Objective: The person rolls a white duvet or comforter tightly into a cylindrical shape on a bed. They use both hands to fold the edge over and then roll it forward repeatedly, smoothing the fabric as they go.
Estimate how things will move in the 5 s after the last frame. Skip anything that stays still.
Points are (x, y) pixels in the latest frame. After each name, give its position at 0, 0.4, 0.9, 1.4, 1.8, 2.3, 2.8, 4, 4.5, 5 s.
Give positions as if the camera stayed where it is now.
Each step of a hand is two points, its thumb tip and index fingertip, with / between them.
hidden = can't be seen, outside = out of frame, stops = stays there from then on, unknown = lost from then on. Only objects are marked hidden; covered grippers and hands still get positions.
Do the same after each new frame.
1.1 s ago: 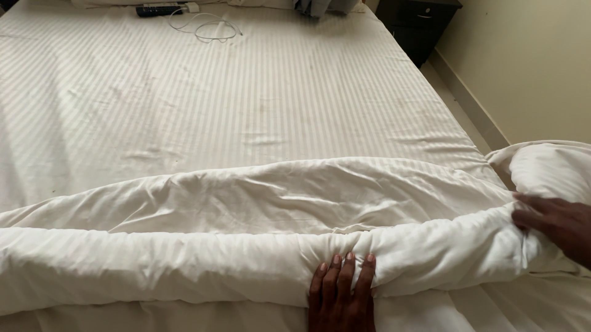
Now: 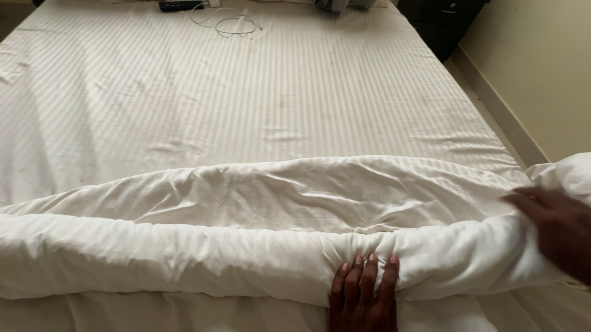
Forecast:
white duvet: (291, 264) (290, 263) (291, 263) (290, 261) (288, 262) (289, 258) (285, 246) (304, 238) (305, 234) (294, 232)
left hand: (393, 280)/(391, 255) (393, 283)/(390, 253) (389, 282)/(391, 252) (382, 277)/(388, 245) (380, 278)/(382, 244) (378, 276)/(382, 245) (377, 281)/(350, 238) (290, 231)/(287, 219) (288, 229)/(289, 209) (253, 237)/(250, 206)

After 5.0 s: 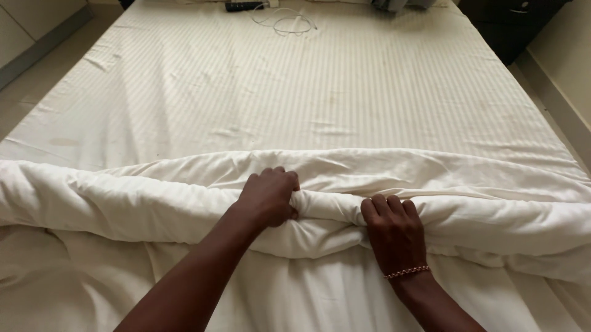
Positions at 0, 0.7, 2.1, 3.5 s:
white duvet: (334, 221) (323, 226) (296, 217) (271, 212)
left hand: (295, 221)/(294, 193) (289, 228)/(294, 208) (212, 227)/(224, 195) (211, 190)/(208, 188)
right hand: (370, 216)/(370, 213) (342, 223)/(335, 190) (314, 215)/(313, 214) (287, 197)/(289, 195)

